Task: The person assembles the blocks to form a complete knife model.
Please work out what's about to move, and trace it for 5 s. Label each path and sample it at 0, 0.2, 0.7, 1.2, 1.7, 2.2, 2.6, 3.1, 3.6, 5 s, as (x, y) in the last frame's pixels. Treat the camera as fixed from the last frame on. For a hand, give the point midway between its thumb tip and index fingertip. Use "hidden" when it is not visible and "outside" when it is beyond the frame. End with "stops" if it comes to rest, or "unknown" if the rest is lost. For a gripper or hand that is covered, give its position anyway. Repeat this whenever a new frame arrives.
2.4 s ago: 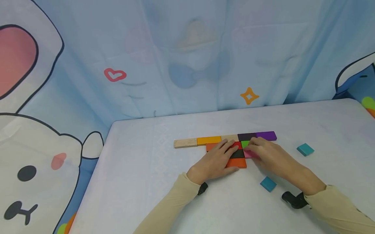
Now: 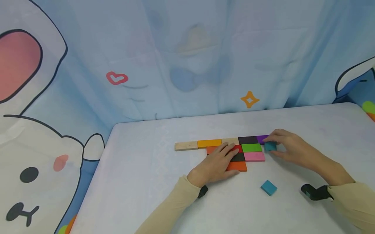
right hand: (275, 147) (272, 149) (271, 149) (272, 150) (272, 156) (272, 154) (273, 165) (273, 194) (269, 184) unknown

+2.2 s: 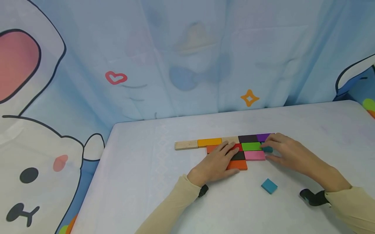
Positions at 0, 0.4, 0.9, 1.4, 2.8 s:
right hand: (272, 153) (273, 164) (273, 193) (269, 183) unknown

